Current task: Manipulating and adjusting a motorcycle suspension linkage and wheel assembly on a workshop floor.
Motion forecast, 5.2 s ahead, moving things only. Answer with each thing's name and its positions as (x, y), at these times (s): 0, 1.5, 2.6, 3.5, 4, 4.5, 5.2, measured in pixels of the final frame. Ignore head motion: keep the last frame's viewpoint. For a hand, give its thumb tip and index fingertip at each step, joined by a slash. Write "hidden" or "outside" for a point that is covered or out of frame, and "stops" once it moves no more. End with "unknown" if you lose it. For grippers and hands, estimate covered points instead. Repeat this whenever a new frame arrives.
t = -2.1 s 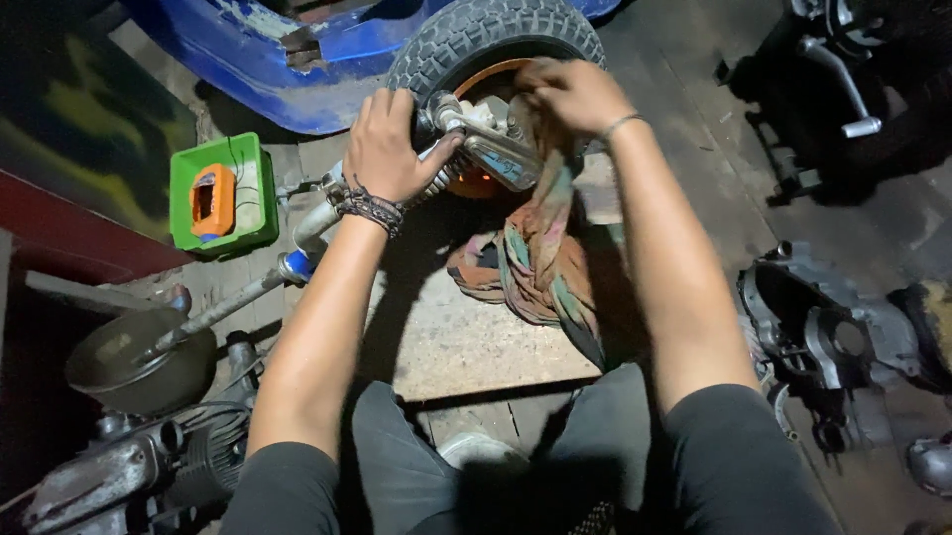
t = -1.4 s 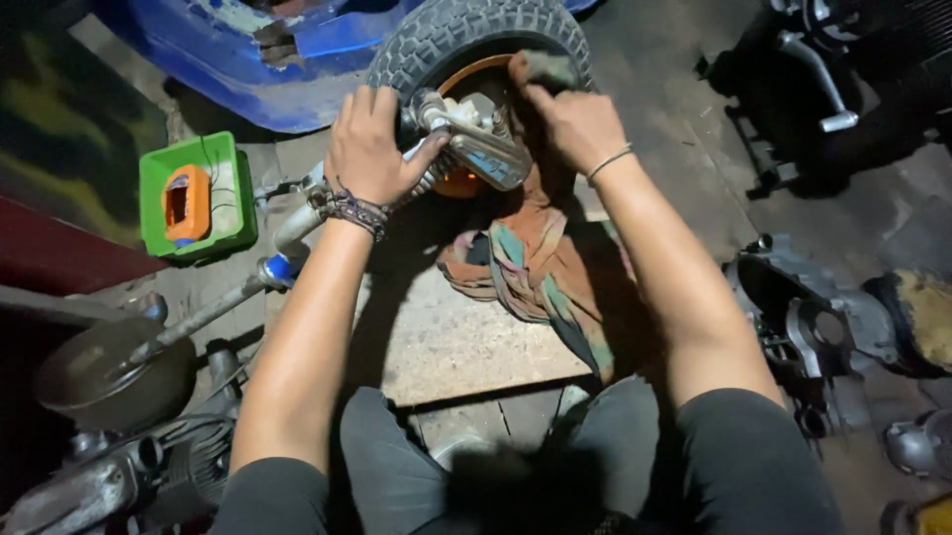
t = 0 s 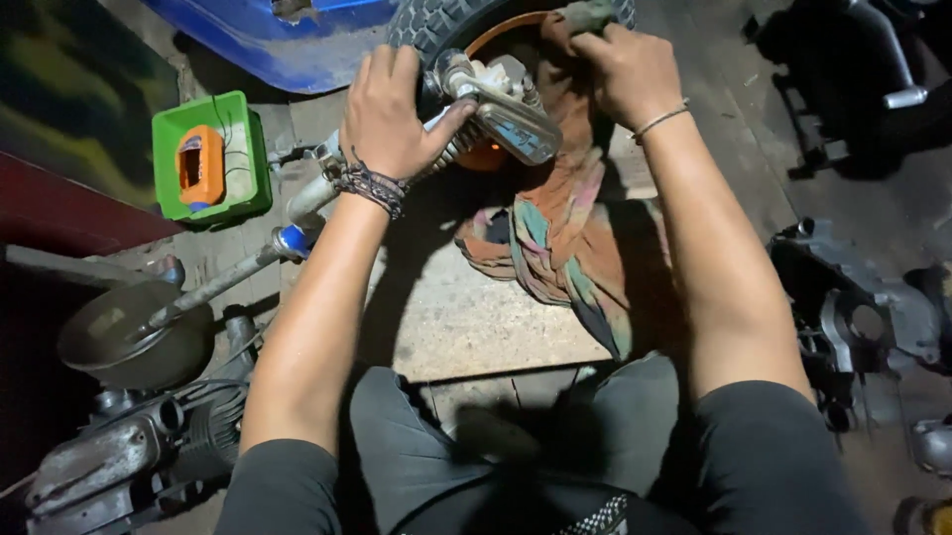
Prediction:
orange and green patterned rag: (550, 230) (541, 255) (553, 255) (546, 252) (585, 210) (562, 213) (580, 227)
left hand: (471, 104)/(414, 78) (481, 104)/(424, 39) (483, 99)/(430, 31) (480, 100)/(420, 68) (480, 98)/(417, 66) (480, 110)/(421, 80) (475, 102)/(417, 74)
right hand: (590, 71)/(565, 49) (567, 169)/(565, 169) (550, 182)/(550, 180) (547, 187)/(539, 174) (611, 42)/(608, 42) (527, 56)/(535, 84) (595, 127)/(586, 138)

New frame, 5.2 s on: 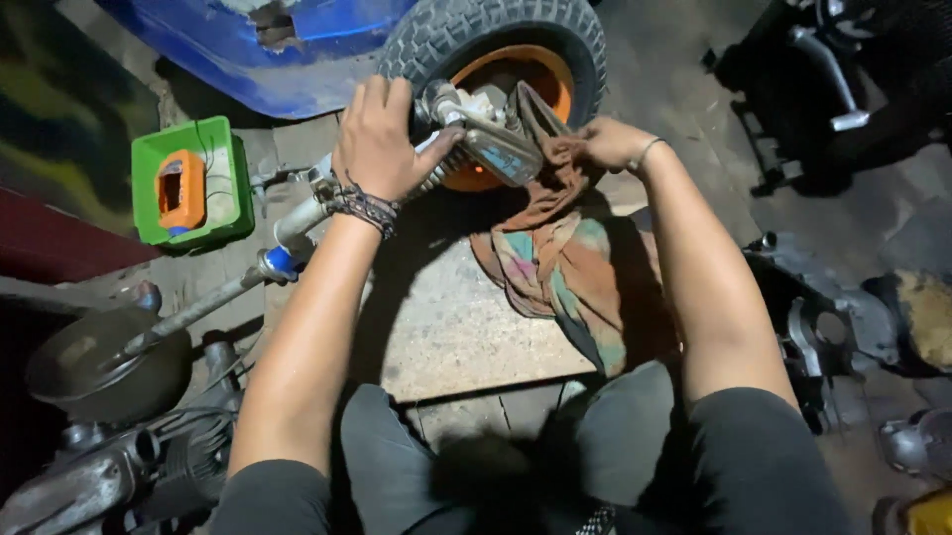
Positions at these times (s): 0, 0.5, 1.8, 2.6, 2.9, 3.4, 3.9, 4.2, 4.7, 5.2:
orange and green patterned rag: (562, 245) hidden (505, 216) (537, 249) stops
small metal-handled brush: hidden hidden hidden (560, 2) (497, 12) (471, 57) (473, 61) (474, 53) (482, 48) (474, 38)

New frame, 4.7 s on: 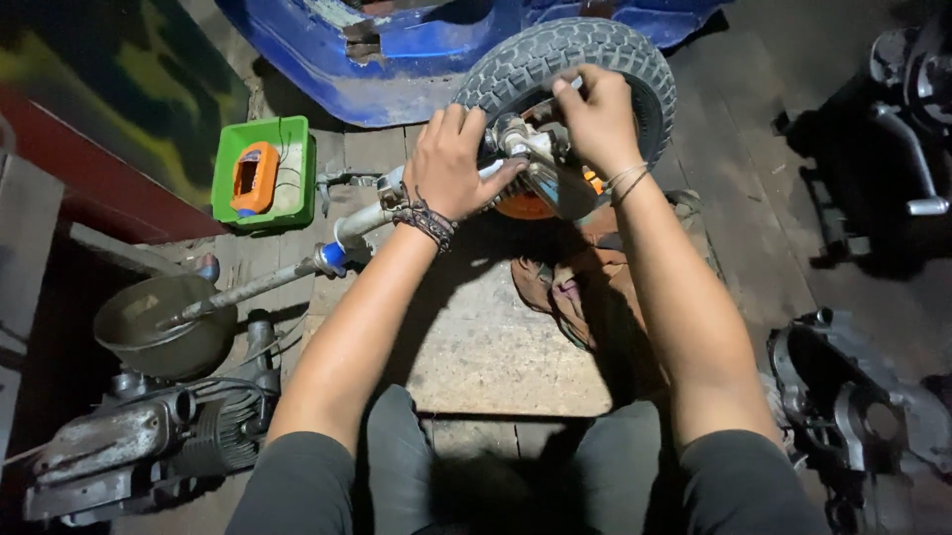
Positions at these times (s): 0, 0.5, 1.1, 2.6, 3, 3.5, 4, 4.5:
small metal-handled brush: (558, 94) (553, 85) (558, 87) (543, 103) (556, 98) (546, 104) (536, 109) (566, 96)
right hand: (554, 85)/(544, 89) (549, 74)/(539, 76) (555, 75)/(545, 78) (542, 95)/(532, 90) (547, 93)/(538, 92) (548, 98)/(541, 92) (538, 97)/(531, 96) (564, 83)/(555, 86)

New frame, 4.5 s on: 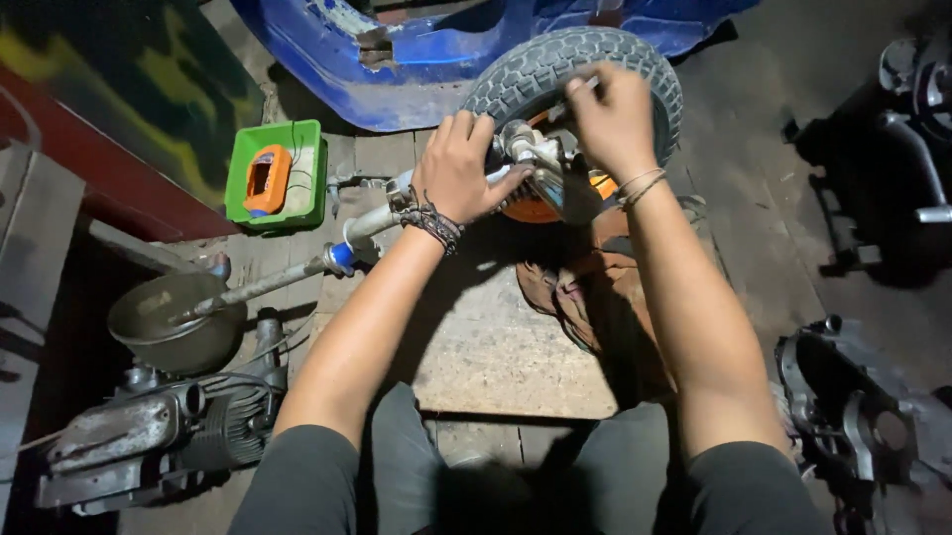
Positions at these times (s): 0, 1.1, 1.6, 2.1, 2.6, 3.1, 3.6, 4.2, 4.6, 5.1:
small metal-handled brush: (570, 98) (540, 106) (562, 95) (539, 116) (571, 94) (544, 112) (556, 96) (535, 109) (556, 91) (545, 103)
right hand: (568, 85)/(559, 89) (539, 91)/(538, 102) (558, 84)/(550, 88) (536, 113)/(531, 111) (558, 90)/(551, 86) (551, 102)/(548, 100) (549, 91)/(543, 88) (535, 99)/(530, 102) (550, 82)/(539, 82) (544, 94)/(536, 99)

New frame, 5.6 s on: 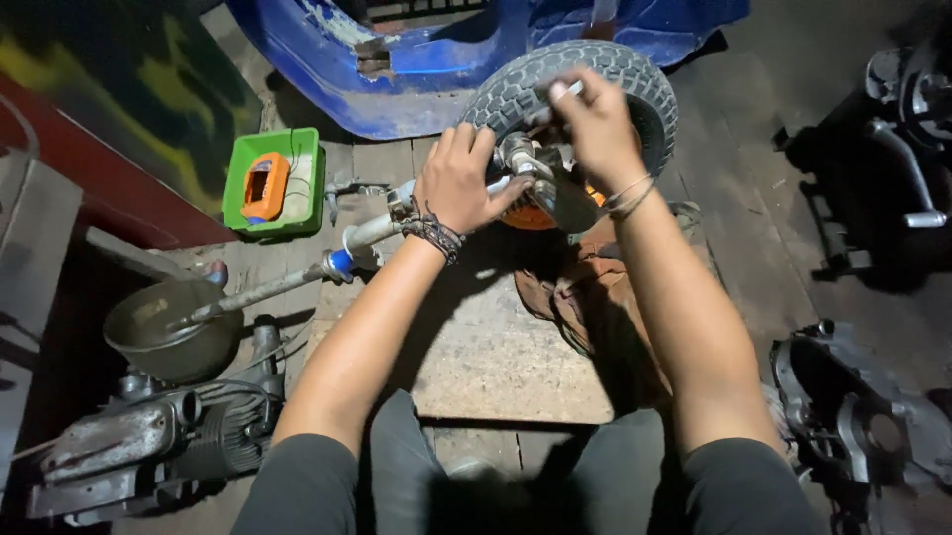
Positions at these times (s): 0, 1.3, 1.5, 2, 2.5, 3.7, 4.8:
small metal-handled brush: (555, 103) (555, 121) (549, 122) (553, 114) (561, 105) (545, 131) (540, 126)
right hand: (552, 93)/(539, 94) (557, 106)/(554, 111) (551, 111)/(543, 114) (548, 102)/(537, 105) (554, 100)/(540, 102) (548, 133)/(552, 118) (550, 125)/(547, 115)

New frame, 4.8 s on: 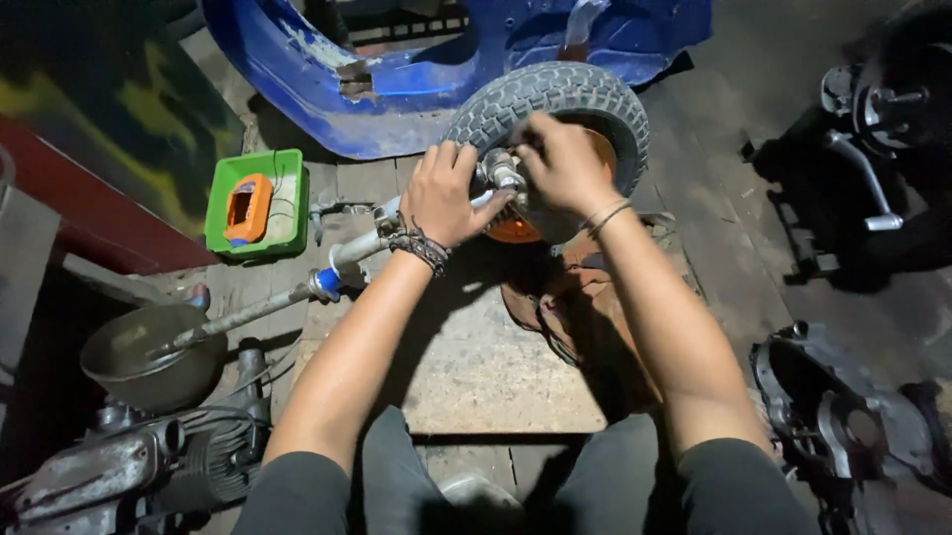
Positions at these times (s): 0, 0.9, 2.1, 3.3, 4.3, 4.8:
small metal-handled brush: (521, 141) (552, 119) (519, 140) (531, 138) (542, 138) (545, 141)
right hand: (530, 140)/(526, 131) (555, 113)/(552, 103) (527, 136)/(523, 127) (533, 124)/(537, 117) (553, 133)/(551, 128) (548, 128)/(550, 122)

